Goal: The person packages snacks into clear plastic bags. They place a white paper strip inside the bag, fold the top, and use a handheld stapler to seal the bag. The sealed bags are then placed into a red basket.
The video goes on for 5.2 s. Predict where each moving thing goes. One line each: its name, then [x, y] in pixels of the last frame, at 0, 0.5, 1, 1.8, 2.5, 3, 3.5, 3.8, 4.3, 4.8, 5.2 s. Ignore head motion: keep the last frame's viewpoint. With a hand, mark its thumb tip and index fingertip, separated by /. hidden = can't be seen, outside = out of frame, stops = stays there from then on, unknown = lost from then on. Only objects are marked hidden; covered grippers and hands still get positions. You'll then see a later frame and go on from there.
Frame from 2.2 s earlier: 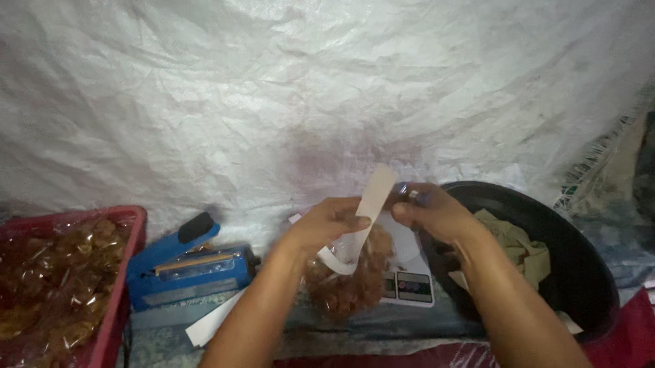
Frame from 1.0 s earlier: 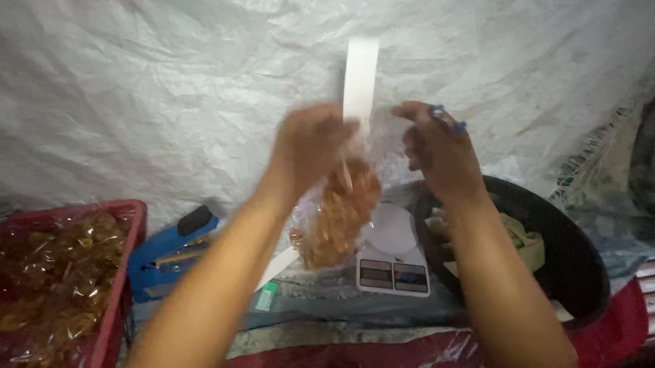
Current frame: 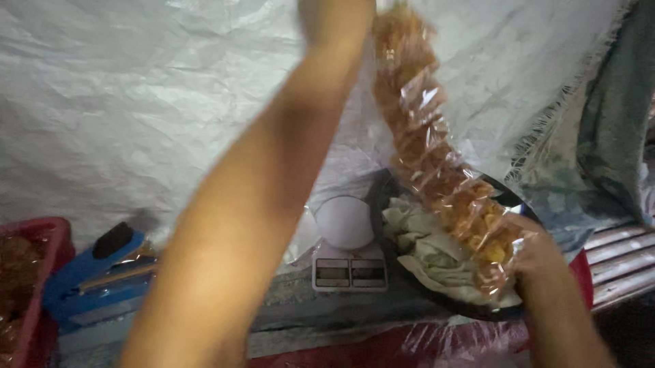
string of snack bags on a paper strip: [430, 158] [415, 232] stops
small blue stapler: [464, 211] [482, 233] [372, 242] [276, 250] [278, 257] [275, 259] [279, 261] [287, 248] [290, 249] [308, 233] [298, 245]
long white paper strip: hidden [219, 290] [272, 235] [249, 207] [239, 188] [237, 200] [240, 203] [267, 176] [290, 191] [310, 198] [307, 191]
small clear bag of snacks: hidden hidden hidden hidden hidden hidden outside [261, 276] [263, 271] [251, 247] [257, 289]
right hand: [488, 222]/[473, 221] [467, 239]/[466, 240] [355, 249]/[363, 223] [252, 262]/[251, 253] [256, 266]/[257, 266] [256, 272]/[260, 261] [261, 272]/[264, 264] [280, 265]/[277, 245] [269, 254]/[270, 245] [288, 236]/[290, 235] [276, 252]/[282, 242]

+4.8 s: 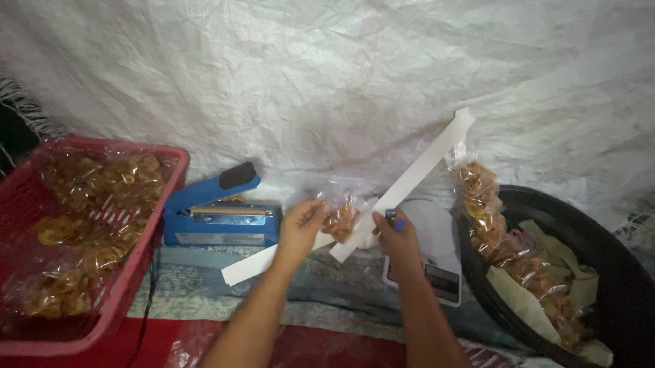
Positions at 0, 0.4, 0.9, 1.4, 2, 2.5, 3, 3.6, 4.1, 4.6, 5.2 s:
small blue stapler: [395, 220] [385, 228] [379, 225] [402, 222] [374, 227] [393, 219] [384, 223] [383, 225] [381, 226] [382, 229] [378, 224]
long white paper strip: [403, 187] [404, 179] [330, 128] [424, 155] [391, 131] [447, 148] [397, 115] [379, 118] [373, 117] [391, 122] [389, 124]
small clear bag of snacks: [340, 218] [338, 257] [343, 249] [348, 265] [336, 259] [343, 234] [346, 254] [350, 254] [349, 253] [341, 252] [335, 250]
left hand: [327, 211]/[331, 208] [347, 248]/[343, 244] [340, 227]/[341, 219] [351, 238]/[356, 245] [343, 232]/[347, 233] [339, 235]/[340, 217] [344, 228]/[346, 235] [349, 231]/[352, 230] [349, 231]/[352, 226] [345, 233]/[345, 229] [340, 231]/[343, 227]
right hand: [375, 217]/[376, 217] [363, 229]/[369, 222] [357, 227]/[359, 223] [376, 218]/[381, 212] [353, 232]/[361, 221] [369, 220]/[375, 212] [362, 225]/[369, 222] [361, 228]/[367, 223] [361, 230]/[365, 218] [370, 236]/[373, 210] [362, 230]/[364, 211]

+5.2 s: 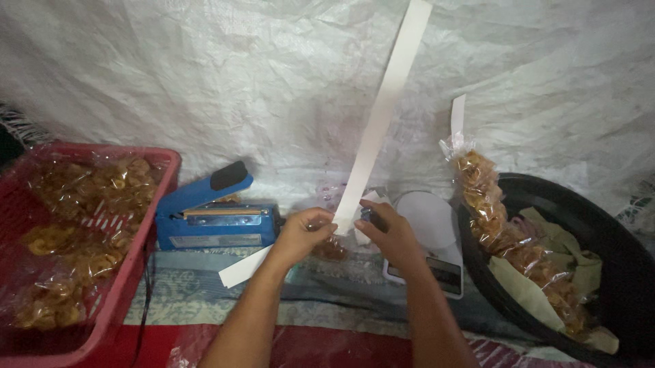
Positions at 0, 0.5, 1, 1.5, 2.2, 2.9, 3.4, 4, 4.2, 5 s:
small blue stapler: [374, 219] [366, 229] [364, 234] [368, 217] [353, 216] [354, 218] [354, 219] [357, 224] [357, 225] [350, 229]
long white paper strip: [381, 116] [402, 115] [411, 117] [366, 110] [372, 102] [359, 108] [366, 110] [397, 112] [381, 112] [411, 125]
small clear bag of snacks: [331, 246] [330, 249] [331, 250] [330, 237] [326, 234] [331, 238] [332, 238] [332, 241] [333, 242] [336, 247]
left hand: [336, 227]/[338, 222] [337, 228]/[339, 224] [338, 231]/[341, 227] [331, 218]/[334, 211] [326, 214]/[329, 208] [332, 218]/[335, 214] [330, 220]/[335, 217] [333, 224]/[336, 216] [333, 224]/[337, 213] [337, 235]/[346, 216]
right hand: [357, 225]/[359, 206] [351, 240]/[356, 219] [348, 249]/[352, 224] [352, 225]/[359, 202] [338, 228]/[341, 204] [337, 230]/[341, 216] [338, 229]/[342, 217] [340, 238]/[343, 219] [342, 238]/[343, 217] [339, 241]/[342, 229]

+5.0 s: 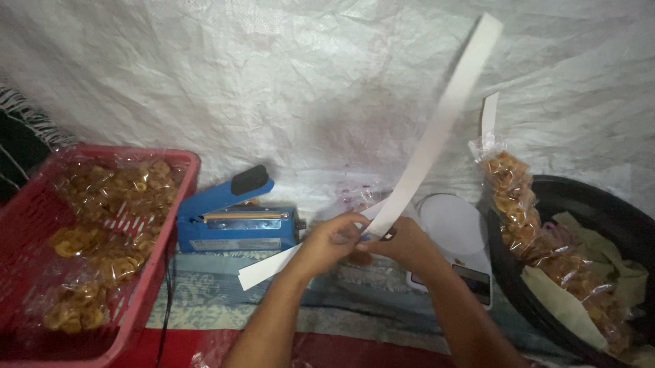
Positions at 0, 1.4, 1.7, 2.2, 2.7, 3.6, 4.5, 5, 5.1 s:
small blue stapler: [372, 236] [398, 225] [393, 230] [395, 231] [397, 230] [388, 233] [389, 231] [413, 222] [416, 225]
long white paper strip: [438, 128] [401, 116] [381, 115] [382, 115] [373, 116] [473, 123] [405, 114] [356, 199] [341, 117]
right hand: [362, 249]/[364, 236] [376, 231]/[380, 221] [371, 232]/[377, 226] [373, 232]/[373, 228] [376, 230]/[380, 224] [373, 232]/[378, 224] [374, 232]/[374, 222] [388, 226]/[393, 211] [392, 224]/[398, 208]

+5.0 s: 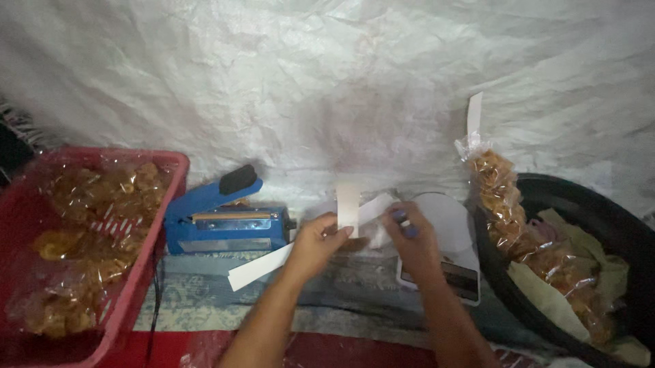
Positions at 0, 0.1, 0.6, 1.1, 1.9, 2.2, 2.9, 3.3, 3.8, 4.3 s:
small blue stapler: [404, 223] [408, 225] [401, 224] [380, 243] [377, 246] [377, 250] [374, 248] [373, 247] [371, 247] [378, 243]
long white paper strip: [348, 199] [333, 118] [365, 119] [416, 127] [410, 127] [464, 134] [435, 130] [473, 158] [448, 136] [384, 127]
small clear bag of snacks: [354, 245] [353, 262] [348, 266] [347, 258] [347, 260] [346, 261] [347, 263] [350, 267] [344, 270] [351, 265]
left hand: [352, 232]/[354, 226] [353, 236]/[356, 224] [351, 239]/[355, 221] [352, 242]/[361, 227] [353, 240]/[362, 225] [354, 239]/[362, 225] [358, 241]/[365, 231] [361, 267]/[369, 234] [355, 262]/[360, 223] [358, 249]/[362, 237]
right hand: [380, 226]/[384, 211] [384, 224]/[390, 208] [389, 227]/[390, 217] [363, 255]/[364, 226] [361, 262]/[364, 233] [359, 265]/[363, 236] [356, 258]/[354, 232] [358, 257]/[359, 237] [356, 258]/[358, 237] [366, 252]/[364, 235]

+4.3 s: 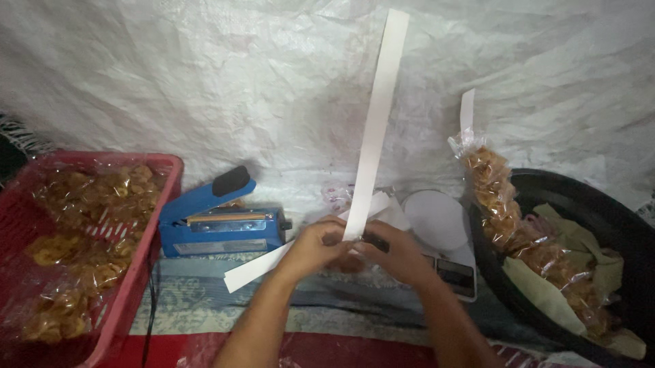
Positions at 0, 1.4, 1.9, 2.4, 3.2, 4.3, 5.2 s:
small blue stapler: [372, 240] [384, 240] [384, 239] [387, 239] [378, 240] [382, 236] [391, 233]
long white paper strip: [376, 125] [367, 122] [364, 122] [359, 121] [336, 120] [418, 123] [334, 127]
small clear bag of snacks: [346, 263] [353, 267] [355, 268] [356, 274] [354, 260] hidden [353, 270]
left hand: [352, 247]/[357, 235] [357, 244]/[361, 231] [357, 245]/[363, 235] [360, 249]/[367, 234] [354, 233]/[357, 227] [360, 242]/[361, 230] [352, 240]/[359, 230]
right hand: [361, 249]/[359, 232] [365, 240]/[368, 238] [367, 241]/[369, 241] [368, 242]/[365, 236] [363, 237]/[370, 229] [367, 239]/[371, 230] [372, 236]/[373, 224]

